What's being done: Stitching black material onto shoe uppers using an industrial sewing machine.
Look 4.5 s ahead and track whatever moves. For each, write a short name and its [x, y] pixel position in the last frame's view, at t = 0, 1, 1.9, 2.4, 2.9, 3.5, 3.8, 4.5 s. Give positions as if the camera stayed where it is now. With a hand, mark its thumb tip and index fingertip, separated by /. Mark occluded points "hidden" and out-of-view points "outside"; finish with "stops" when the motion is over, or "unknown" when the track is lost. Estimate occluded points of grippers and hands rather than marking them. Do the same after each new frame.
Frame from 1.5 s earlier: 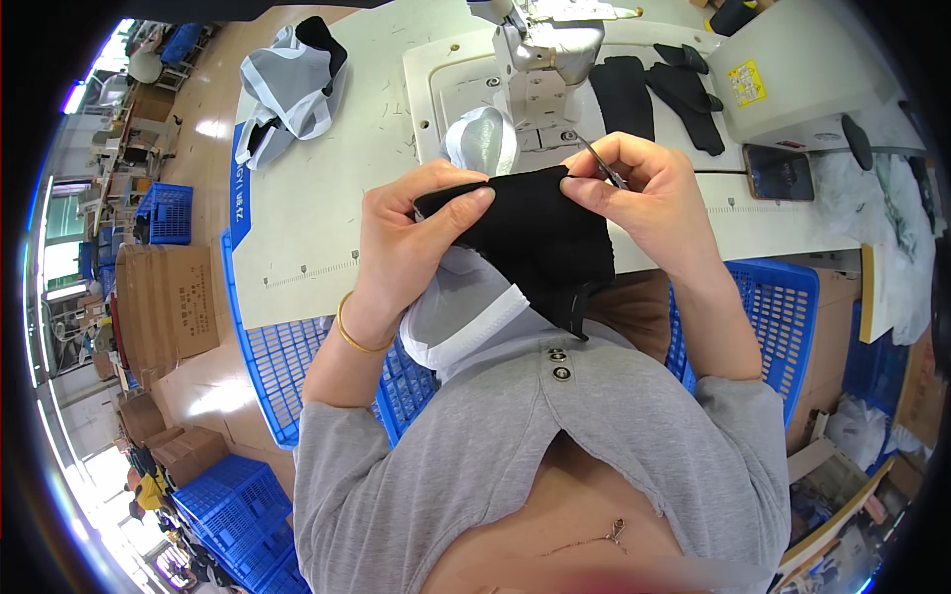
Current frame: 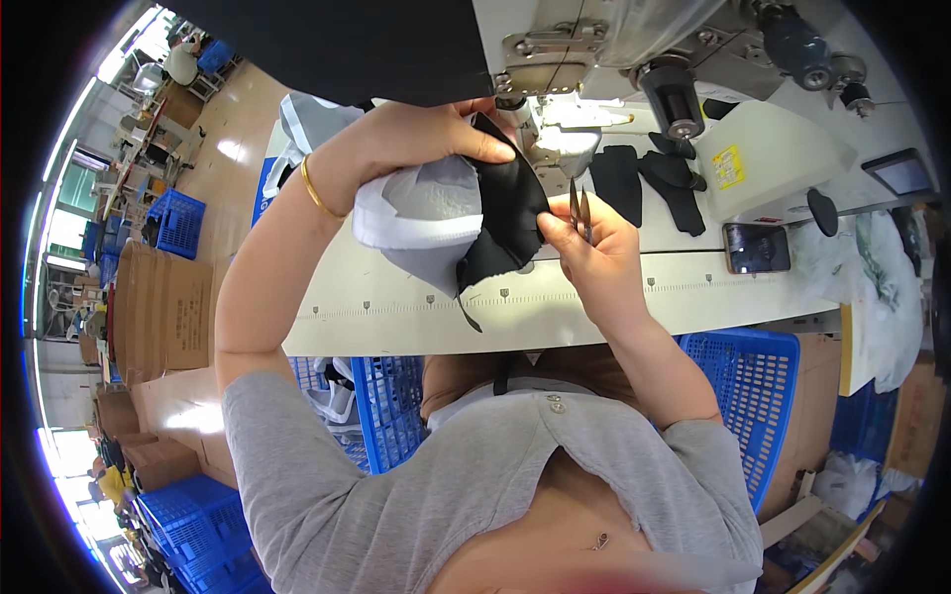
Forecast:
grey and black shoe upper: [458, 215] [467, 175] [481, 151] [435, 135] [433, 150] [441, 146] [435, 145] [434, 133]
metal thread snips: [581, 215] [590, 180] [572, 191] [564, 211] [573, 218] [565, 222] [561, 223] [555, 204]
left hand: [513, 159]/[513, 142] [473, 95]/[477, 64] [411, 157]/[415, 131] [504, 184]/[531, 158] [523, 216]/[539, 170] [521, 219]/[543, 183] [522, 217]/[541, 184] [512, 203]/[531, 172]
right hand: [544, 222]/[541, 221] [550, 189]/[542, 186] [540, 185]/[538, 181] [525, 208]/[522, 204] [538, 212]/[523, 204] [534, 214]/[521, 211] [530, 220]/[518, 218] [523, 200]/[507, 198]

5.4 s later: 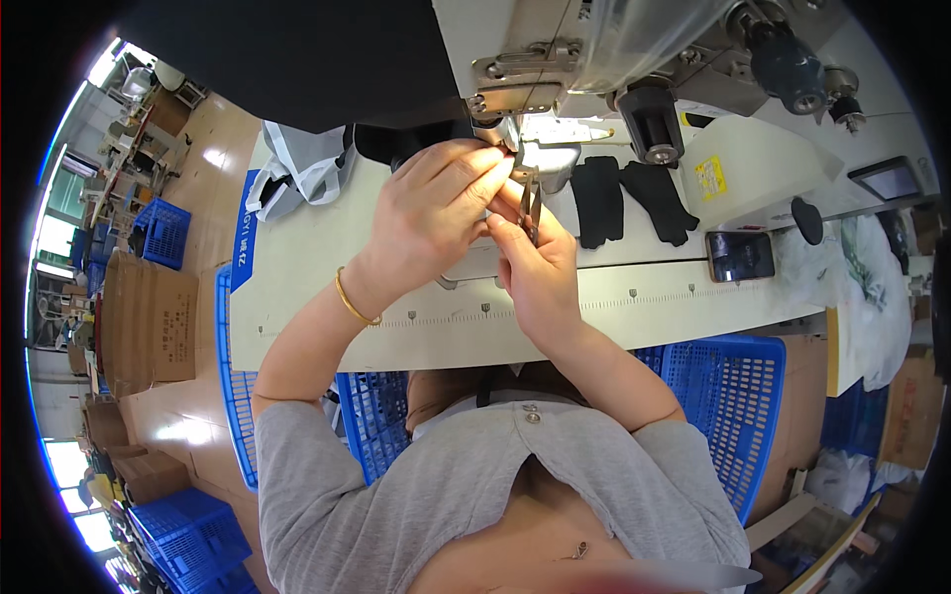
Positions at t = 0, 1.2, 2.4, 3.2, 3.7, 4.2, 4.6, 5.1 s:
grey and black shoe upper: [398, 146] [454, 155] [466, 325] [446, 323] [464, 322] [461, 330] stops
metal thread snips: [530, 212] [526, 255] [522, 260] [493, 276] [522, 291] [512, 335] [515, 317] [522, 319]
left hand: [485, 214]/[501, 165] [424, 109]/[427, 103] [460, 273]/[479, 235] [437, 272]/[439, 263] [442, 286]/[455, 278] [449, 303]/[447, 303] stops
right hand: [496, 220]/[487, 174] [498, 241]/[485, 201] [486, 286]/[501, 279] [461, 289]/[475, 289] [483, 298]/[476, 282] [493, 324]/[470, 316] [485, 316]/[480, 304] [490, 324]/[489, 303]

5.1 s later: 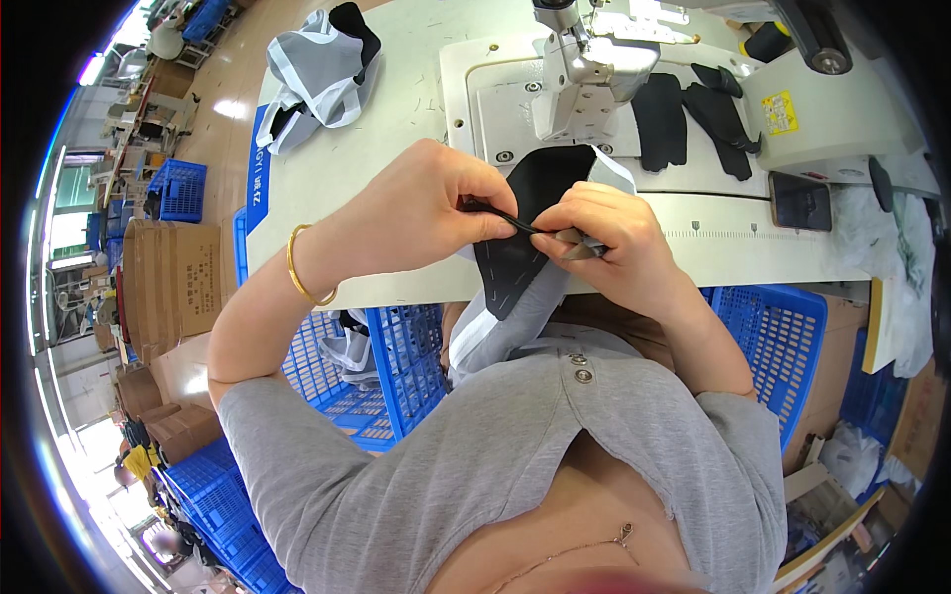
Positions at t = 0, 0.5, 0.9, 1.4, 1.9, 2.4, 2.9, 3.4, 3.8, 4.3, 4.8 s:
grey and black shoe upper: [520, 260] [525, 255] [529, 248] [532, 245] [529, 231] [508, 185] [517, 173] [529, 160] [471, 143] [456, 129] [450, 111]
metal thread snips: [584, 247] [592, 247] [602, 242] [607, 242] [618, 235] [659, 128] [664, 117] [653, 121] [652, 130] [647, 100] [665, 126]
left hand: [498, 232]/[498, 223] [507, 215]/[496, 208] [513, 203]/[506, 195] [517, 195]/[512, 191] [518, 173]/[520, 163] [547, 52]/[547, 37] [553, 44]/[554, 29] [492, 102]/[501, 47] [573, 150]/[591, 103] [573, 132]/[582, 86] [574, 142]/[592, 103]
right hand: [546, 251]/[546, 226] [563, 249]/[557, 225] [568, 243]/[567, 218] [570, 240]/[575, 220] [570, 222]/[581, 208] [607, 116]/[600, 125] [614, 106]/[603, 114] [605, 109]/[596, 117] [600, 117]/[586, 119] [601, 94]/[584, 94] [613, 119]/[600, 119]

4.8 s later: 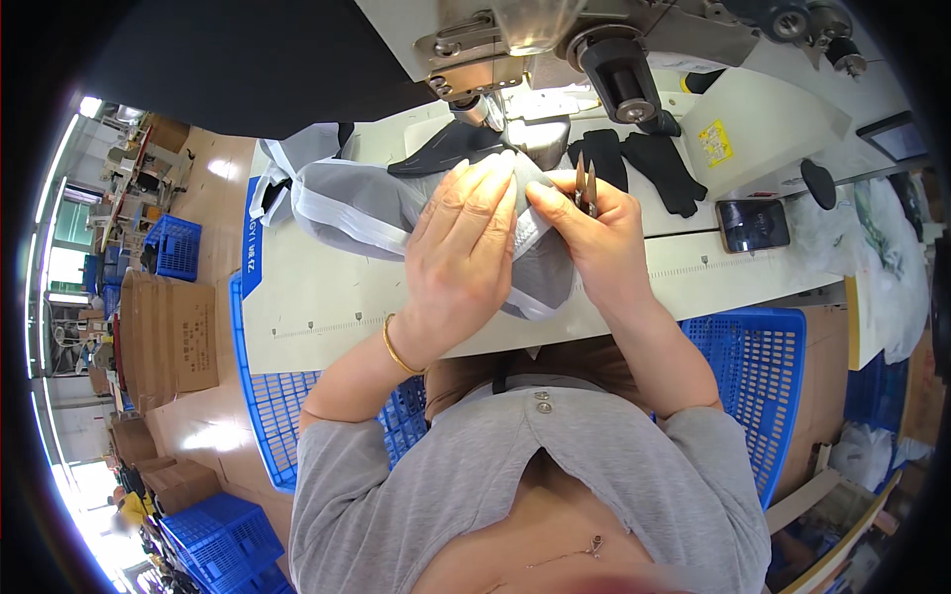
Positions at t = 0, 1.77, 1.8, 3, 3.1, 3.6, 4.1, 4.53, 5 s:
grey and black shoe upper: [401, 200] [439, 278] [444, 280] [475, 325] [472, 321] [477, 310] [463, 326] stops
metal thread snips: [585, 187] [530, 321] [534, 315] [553, 268] [585, 255] [572, 301] [550, 329] [559, 299] [564, 305]
left hand: [504, 215]/[514, 181] [412, 279]/[416, 281] [419, 284]/[420, 283] [516, 322]/[522, 304] [518, 310]/[517, 303] [491, 284]/[504, 274] [502, 308]/[501, 304] [500, 311]/[498, 301] [491, 311]/[491, 300]
right hand: [537, 190]/[529, 190] [506, 355]/[469, 282] [510, 339]/[480, 282] [538, 278]/[546, 255] [537, 269]/[549, 239] [543, 303]/[531, 287] [549, 322]/[521, 309] [525, 313]/[523, 304] [531, 313]/[532, 305]

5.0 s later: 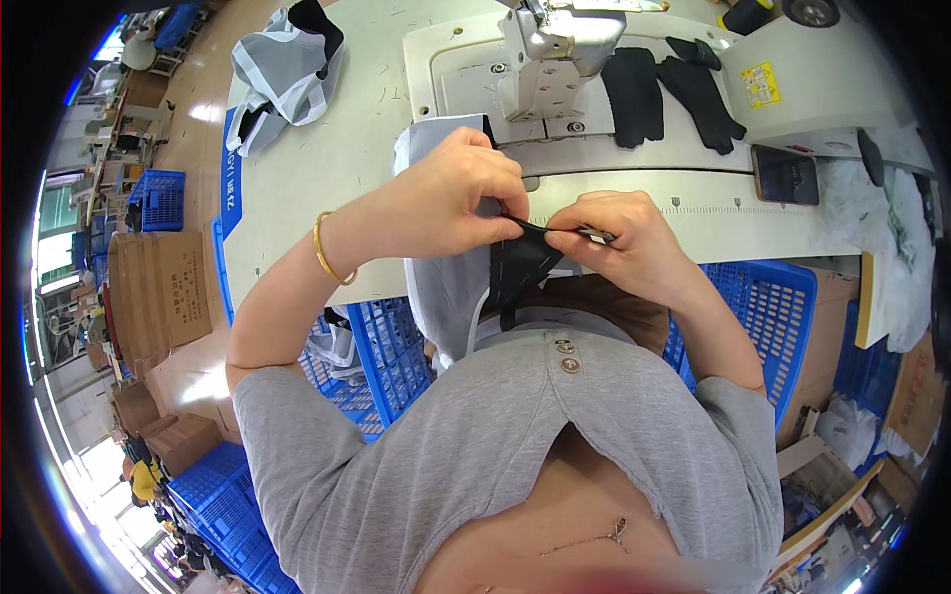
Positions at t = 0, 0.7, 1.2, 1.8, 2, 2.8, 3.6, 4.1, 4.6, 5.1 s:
grey and black shoe upper: [475, 264] [468, 212] [439, 91] [439, 80] [440, 55] [387, 42] [376, 27] [367, 23] stops
metal thread snips: [594, 235] [610, 222] [637, 106] [633, 94] [624, 96] [607, 108] [603, 95] [594, 82] [587, 83] [586, 82]
left hand: [509, 238]/[509, 225] [487, 174]/[483, 163] [496, 30]/[506, 43] [477, 0]/outside [382, 89]/[428, 65] [502, 101]/[533, 55] [496, 90]/[520, 54] [489, 74]/[518, 30] [519, 64]/[528, 34] [513, 78]/[550, 39]
right hand: [555, 242]/[557, 232] [557, 210]/[561, 198] [561, 88]/[548, 83] [556, 82]/[547, 82] [556, 80]/[546, 80] [539, 99]/[527, 81] [537, 87]/[518, 74] [529, 70]/[512, 71] stops

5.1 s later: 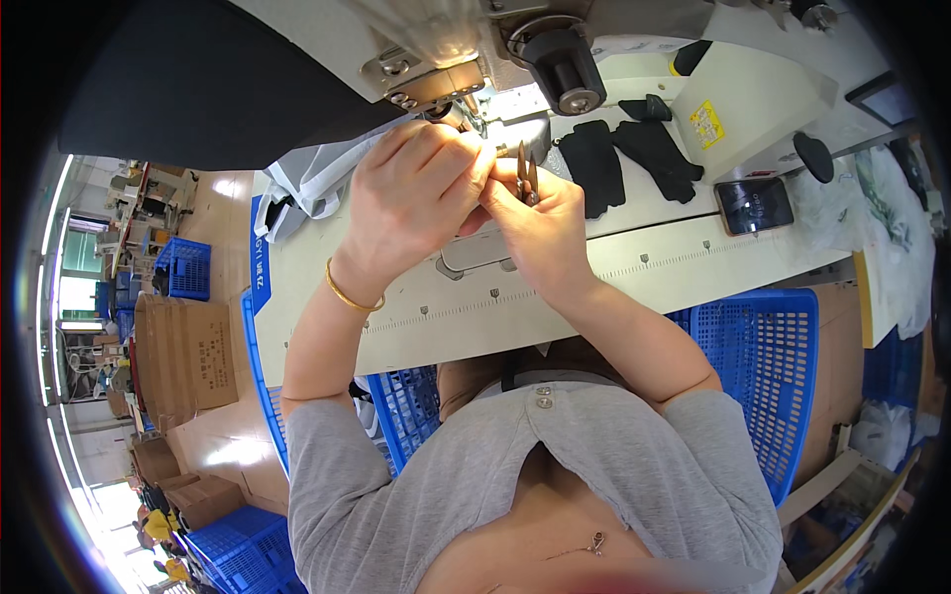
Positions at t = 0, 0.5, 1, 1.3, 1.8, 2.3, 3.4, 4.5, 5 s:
grey and black shoe upper: [354, 153] [364, 145] [392, 130] [384, 138] [384, 136] [440, 147] [458, 328] [488, 330] [491, 329]
metal thread snips: [526, 177] [527, 179] [507, 184] [514, 183] [508, 182] [530, 201] [498, 289] [512, 258] [522, 257]
left hand: [468, 185]/[487, 150] [482, 196]/[482, 154] [453, 180]/[476, 145] [465, 191]/[471, 153] [460, 186]/[465, 147] [449, 173]/[440, 128] [422, 247]/[433, 278] [472, 239]/[490, 263] [478, 239]/[499, 265]
right hand: [479, 176]/[465, 181] [481, 179]/[467, 184] [473, 193]/[453, 168] [478, 197]/[458, 160] [475, 193]/[454, 153] [492, 207]/[469, 177] [465, 306]/[468, 297] [508, 275]/[522, 244] [521, 277]/[531, 245]

